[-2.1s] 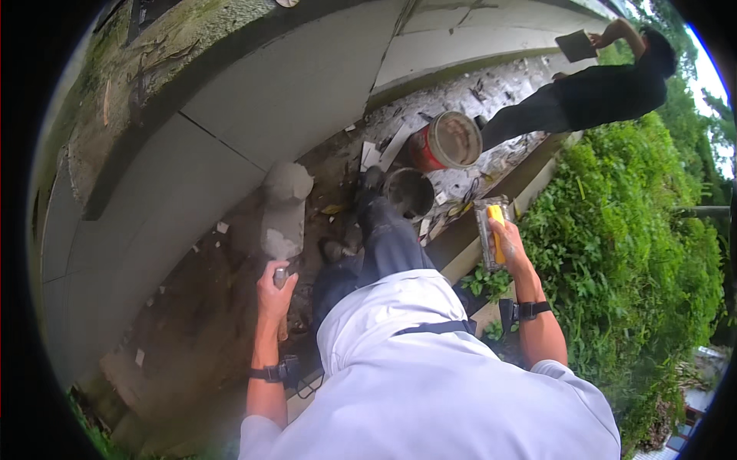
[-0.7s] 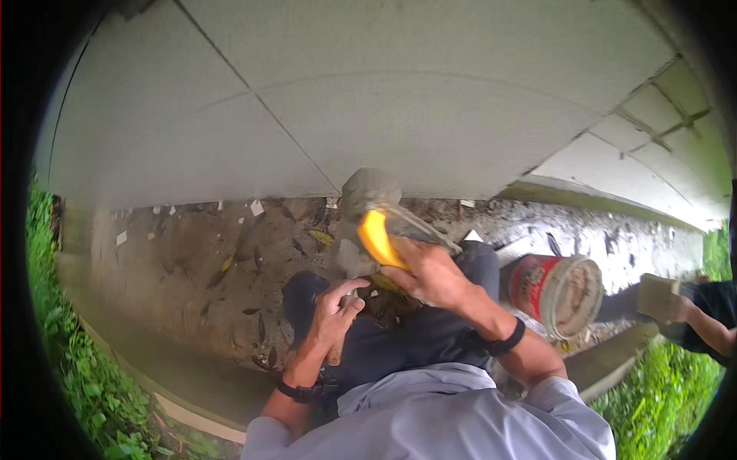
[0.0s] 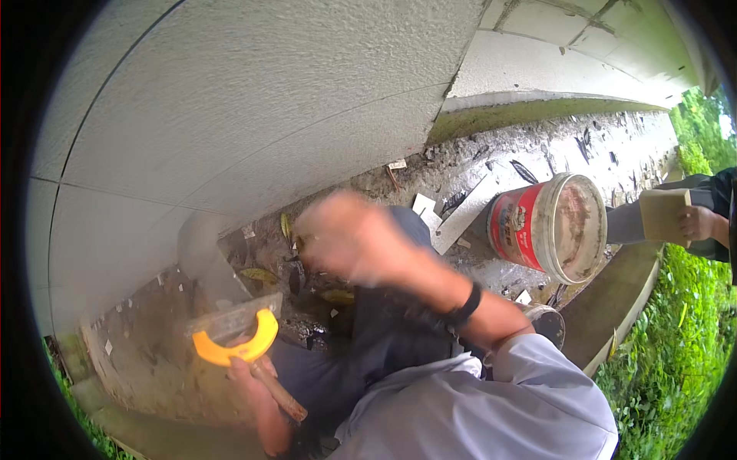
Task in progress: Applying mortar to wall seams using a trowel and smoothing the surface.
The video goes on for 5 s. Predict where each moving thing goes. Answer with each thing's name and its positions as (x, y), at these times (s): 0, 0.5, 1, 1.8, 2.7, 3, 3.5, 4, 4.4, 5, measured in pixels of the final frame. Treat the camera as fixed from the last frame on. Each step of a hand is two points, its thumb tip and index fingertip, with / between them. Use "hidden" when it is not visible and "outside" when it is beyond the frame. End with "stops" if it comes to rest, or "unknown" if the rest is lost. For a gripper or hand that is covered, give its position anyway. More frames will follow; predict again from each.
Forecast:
steel trowel with wooden handle: (219, 287) (214, 299) (217, 303) (233, 261) (238, 255) (250, 249) (259, 245) (268, 217) (283, 213) (271, 196)
red grout float with yellow handle: (235, 330) (233, 351) (239, 346) (251, 303) (264, 307) (266, 322) (188, 355) (183, 300) (164, 305) (200, 312)
left hand: (228, 356)/(243, 337) (226, 374)/(236, 356) (236, 371)/(246, 359) (264, 329)/(269, 312) (281, 338)/(281, 317) (277, 357)/(277, 323) (173, 375)/(173, 349) (146, 290)/(153, 246) (135, 306)/(132, 265) (162, 333)/(172, 295)
right hand: (318, 253)/(310, 232) (418, 161)/(419, 148) (391, 187)/(391, 187) (292, 343)/(268, 323) (298, 377)/(285, 329) (309, 361)/(298, 319) (321, 347)/(303, 310) (342, 290)/(313, 260) (368, 269)/(341, 247) (369, 245)/(368, 260)

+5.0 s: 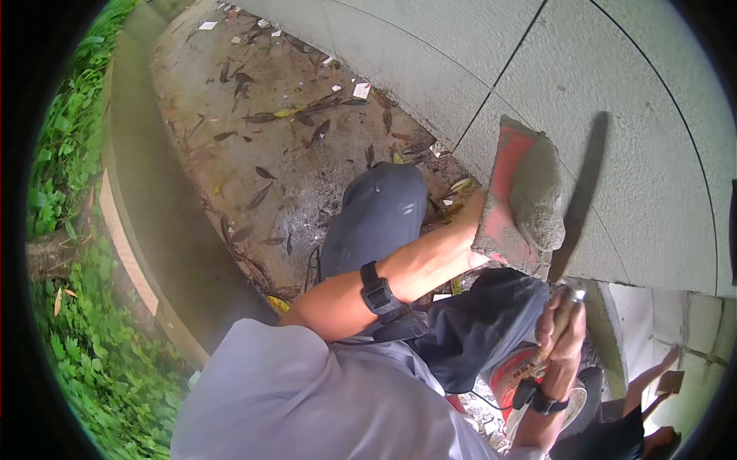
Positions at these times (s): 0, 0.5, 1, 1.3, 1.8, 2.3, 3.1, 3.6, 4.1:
steel trowel with wooden handle: (576, 219) (573, 286) (570, 315) (581, 291) (584, 292) (569, 271) (476, 215) (517, 201) (535, 216)
red grout float with yellow handle: (518, 198) (458, 138) (431, 177) (432, 184) (424, 188) (418, 188) (421, 201) (362, 185) (353, 180)
left hand: (471, 143)/(483, 139) (447, 106)/(486, 131) (429, 159)/(451, 168) (429, 170)/(449, 176) (419, 169)/(443, 180) (403, 163)/(428, 176) (422, 175)/(447, 170) (335, 162)/(374, 163) (320, 165)/(365, 163)
right hand: (585, 307)/(552, 303) (567, 353)/(572, 351) (571, 352)/(576, 348) (584, 326)/(587, 320) (592, 321)/(592, 319) (576, 298)/(578, 295) (482, 273)/(495, 247) (537, 219)/(535, 218) (552, 232)/(548, 231)

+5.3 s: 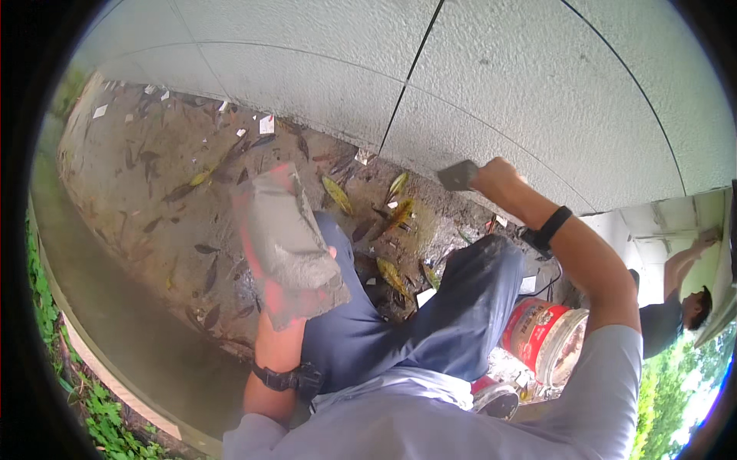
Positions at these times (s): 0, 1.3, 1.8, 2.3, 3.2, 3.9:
steel trowel with wooden handle: (461, 176) (394, 163) hidden hidden (435, 193) (426, 212)
red grout float with yellow handle: (290, 245) (312, 222) (399, 213) (430, 237) (439, 266) (512, 265)
left hand: (256, 237)/(289, 214) (275, 207)/(319, 173) (383, 205)/(386, 185) (418, 231)/(418, 211) (442, 239)/(451, 226) (411, 277)/(399, 257)
right hand: (483, 182)/(481, 182) (445, 216)/(433, 193) (415, 236)/(408, 221) (427, 249)/(413, 210) (448, 284)/(437, 261) (527, 270)/(505, 259)

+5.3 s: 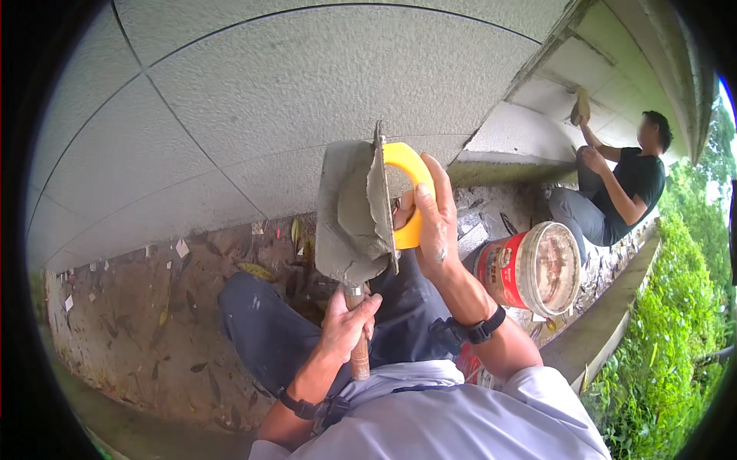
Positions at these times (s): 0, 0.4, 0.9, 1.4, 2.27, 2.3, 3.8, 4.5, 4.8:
steel trowel with wooden handle: (346, 236) (335, 228) (356, 239) (403, 238) (309, 236) (307, 240) (271, 259) (242, 281) (237, 279)
red grout float with yellow handle: (391, 198) (399, 234) (460, 194) (469, 169) (488, 160) (485, 161) (422, 141) (368, 134) (313, 146)
left hand: (376, 297)/(364, 294) (371, 295)/(363, 293) (368, 309)/(357, 302) (402, 302)/(391, 293) (342, 301)/(330, 292) (340, 302)/(328, 294) (306, 315)/(298, 308) (281, 336)/(274, 331) (276, 331)/(269, 328)
right hand: (413, 190)/(423, 162) (421, 225)/(423, 196) (495, 191)/(471, 205) (474, 173)/(471, 185) (481, 176)/(478, 159) (480, 175)/(476, 159) (416, 169)/(421, 154) (355, 164)/(360, 146) (316, 175)/(316, 151)

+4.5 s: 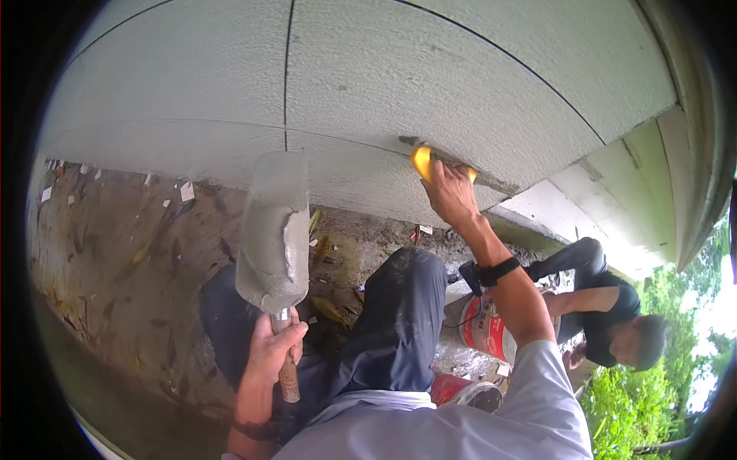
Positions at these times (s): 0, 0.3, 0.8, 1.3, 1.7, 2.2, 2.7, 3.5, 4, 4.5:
steel trowel with wooden handle: (275, 255) (271, 252) (300, 240) (310, 253) (217, 259) (198, 269) (192, 272) (196, 270) (205, 254) (207, 258)
red grout float with yellow handle: (442, 161) (383, 149) (352, 188) (394, 129) (387, 157) (343, 143) (324, 133) (472, 185) (279, 119) (495, 213)
left hand: (303, 327)/(293, 319) (300, 320)/(289, 314) (320, 309)/(310, 300) (314, 324)/(307, 308) (253, 323)/(244, 315) (236, 329)/(227, 322) (232, 329)/(225, 319) (238, 325)/(230, 314) (245, 321)/(236, 311) (243, 320)/(234, 304)
right hand: (420, 183)/(431, 168) (375, 177)/(383, 155) (364, 229)/(360, 200) (389, 182)/(399, 138) (383, 185)/(388, 159) (336, 174)/(343, 154) (318, 162)/(326, 143) (467, 203)/(464, 193) (277, 143)/(272, 131) (484, 234)/(486, 220)

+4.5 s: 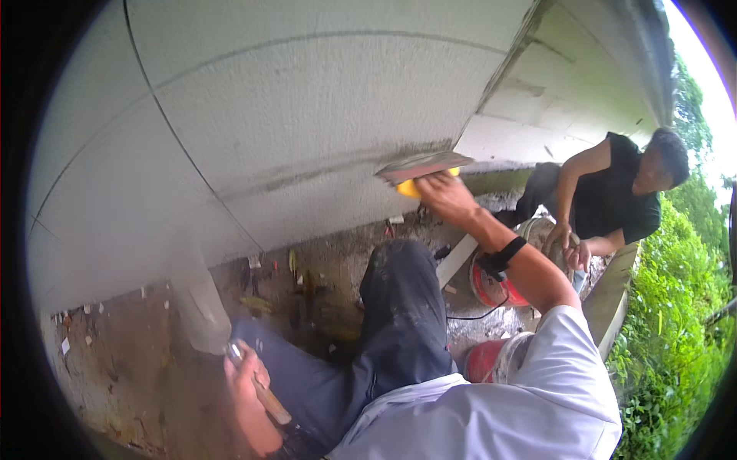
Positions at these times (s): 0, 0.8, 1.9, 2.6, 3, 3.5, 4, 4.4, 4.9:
steel trowel with wooden handle: (205, 316) (171, 349) (206, 313) (238, 292) (274, 290) (247, 294) (166, 315) (176, 310) (180, 327)
red grout float with yellow handle: (424, 171) (416, 215) (375, 219) (303, 196) (245, 228) (349, 199) (349, 231) (335, 235) (302, 241)
left hand: (251, 355)/(242, 346) (240, 406)/(221, 391) (261, 359)/(250, 357) (273, 337)/(265, 337) (293, 327)/(287, 320) (287, 352)/(277, 341) (227, 359)/(212, 348) (230, 349)/(221, 343) (230, 360)/(223, 356)
right hand: (425, 194)/(419, 181) (417, 221)/(405, 209) (374, 230)/(367, 219) (324, 226)/(303, 206) (250, 246)/(258, 244) (349, 224)/(335, 207) (352, 243)/(342, 230) (337, 245)/(328, 232) (308, 256)/(300, 245)

